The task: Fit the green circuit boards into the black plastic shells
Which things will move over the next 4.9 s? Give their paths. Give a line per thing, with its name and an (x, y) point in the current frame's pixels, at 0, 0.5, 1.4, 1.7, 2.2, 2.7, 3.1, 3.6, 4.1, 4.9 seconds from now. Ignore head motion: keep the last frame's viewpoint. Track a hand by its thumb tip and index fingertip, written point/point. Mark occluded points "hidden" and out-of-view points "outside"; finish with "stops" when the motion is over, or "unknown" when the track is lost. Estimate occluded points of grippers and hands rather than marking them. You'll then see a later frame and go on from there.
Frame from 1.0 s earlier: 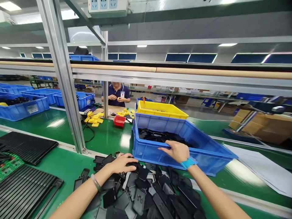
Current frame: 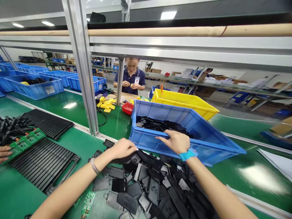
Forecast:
blue plastic bin of black parts: (178, 134) (176, 131) (171, 130) (166, 127) (165, 128) (165, 127) (163, 128) (166, 135) stops
pile of black plastic shells: (151, 186) (151, 186) (151, 186) (151, 186) (151, 186) (151, 186) (151, 186) (172, 218) (170, 190) (171, 197)
left hand: (137, 147)/(136, 150) (126, 144)/(126, 140) (131, 154)/(136, 152) (133, 153)/(137, 152) (132, 152)/(137, 143) (145, 126)/(141, 124) (142, 127)/(138, 126) outside/(136, 187) (140, 214)/(146, 180) outside
right hand: (157, 135)/(166, 137) (151, 130)/(160, 132) (143, 129)/(151, 131) (140, 130)/(147, 129) (176, 163)/(172, 160) (168, 160)/(167, 153) (166, 162)/(167, 160) outside/(196, 205) (156, 199)/(162, 173) outside/(156, 200)

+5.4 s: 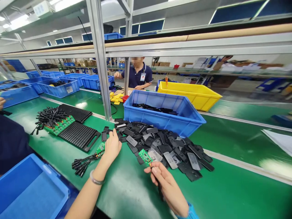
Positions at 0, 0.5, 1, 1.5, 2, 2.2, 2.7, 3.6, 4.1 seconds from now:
green circuit board with cables: (145, 157) (152, 154) (150, 157) (147, 159) (146, 160) (146, 159) (145, 157) hidden hidden
black plastic shell base: hidden (148, 153) (149, 157) (147, 160) (146, 160) (146, 160) (146, 158) (156, 168) (155, 168)
left hand: (119, 140)/(117, 129) (153, 158)/(151, 148) (153, 162)/(149, 149) (150, 155)/(150, 155) (150, 157)/(149, 155) (149, 158)/(148, 155) (150, 156)/(147, 156) (164, 185)/(163, 169) (163, 180)/(161, 162)
right hand: (153, 165)/(150, 165) (160, 162)/(159, 164) (158, 164)/(157, 167) (150, 167)/(151, 178) (151, 168)/(149, 176) (152, 168)/(151, 176) (156, 165)/(156, 173) (159, 164)/(158, 159) (162, 161)/(154, 159)

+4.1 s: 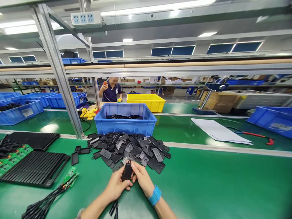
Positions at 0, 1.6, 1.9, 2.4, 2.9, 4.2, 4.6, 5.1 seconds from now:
black plastic shell base: (127, 173) hidden (186, 164) (209, 174) stops
black plastic shell cover: (127, 172) hidden (186, 163) (209, 174) stops
green circuit board with cables: hidden hidden hidden hidden hidden (96, 165) (117, 158) (122, 157)
left hand: (134, 182)/(132, 165) (130, 180)/(126, 164) (132, 183)/(133, 173) (134, 189)/(134, 184) unknown
right hand: (131, 163)/(126, 165) (130, 171)/(133, 160) (190, 168)/(186, 161) (166, 164)/(169, 156) (165, 161)/(171, 156) (99, 173)/(97, 170) (121, 163)/(121, 165) (128, 159)/(127, 160)

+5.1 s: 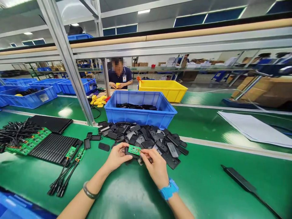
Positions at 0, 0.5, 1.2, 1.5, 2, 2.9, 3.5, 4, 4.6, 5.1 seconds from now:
green circuit board with cables: (135, 150) (132, 153) (129, 155) (129, 155) (126, 155) (129, 154) (127, 156) (126, 156) (126, 157) (121, 150)
black plastic shell base: (129, 151) (129, 152) (128, 153) (128, 154) (126, 154) (129, 154) (128, 155) (126, 155) (127, 156) (122, 151)
left hand: (132, 156)/(130, 146) (130, 154)/(129, 145) (129, 154)/(130, 148) (129, 153)/(129, 149) (129, 151)/(127, 148) (130, 154)/(129, 148) (129, 152)/(128, 150) (128, 152)/(127, 150) (128, 155)/(126, 151) (124, 148)/(124, 147)
right hand: (141, 153)/(140, 153) (138, 157)/(137, 158) (136, 161)/(133, 159) (136, 162)/(131, 159) (131, 165)/(135, 169) (137, 163)/(136, 166) (134, 163)/(133, 165) (132, 161)/(133, 168) (130, 160)/(133, 169) (140, 161)/(140, 156)

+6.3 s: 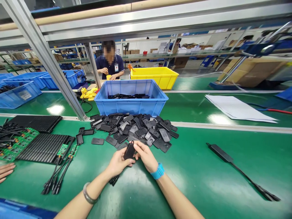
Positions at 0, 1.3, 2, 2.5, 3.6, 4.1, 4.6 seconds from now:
black plastic shell base: (129, 152) hidden hidden (213, 151) stops
black plastic shell cover: (130, 151) hidden hidden (213, 150) stops
green circuit board with cables: hidden hidden (117, 147) (122, 142) (122, 144) (121, 148) (121, 149)
black plastic shell base: (80, 139) (80, 139) (80, 139) (88, 134) (121, 145) (121, 148) (121, 149)
left hand: (136, 161)/(136, 151) (64, 163)/(66, 159) (96, 149)/(99, 141) (91, 136)/(83, 129) (123, 146)/(121, 137) (123, 144)/(122, 141) (123, 145)/(121, 142)

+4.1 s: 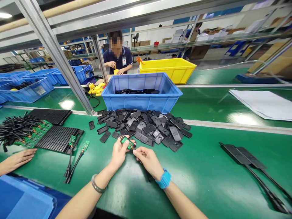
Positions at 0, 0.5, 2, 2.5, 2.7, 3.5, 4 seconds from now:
green circuit board with cables: (128, 144) (127, 145) (136, 146) hidden hidden hidden hidden
black plastic shell base: (128, 144) (127, 145) (138, 150) (139, 151) (139, 151) (221, 153) hidden
black plastic shell cover: hidden hidden (142, 151) (140, 151) (140, 151) (227, 155) hidden
left hand: (129, 140)/(129, 137) (129, 141)/(128, 138) (143, 164)/(141, 148) (145, 160)/(142, 148) (144, 158)/(142, 146) (130, 178)/(139, 163) (78, 158)/(76, 150)
right hand: (132, 150)/(135, 157) (133, 150)/(136, 157) (143, 143)/(141, 143) (141, 141)/(142, 139) (140, 141)/(139, 147) (208, 151)/(205, 143) (160, 147)/(158, 140)

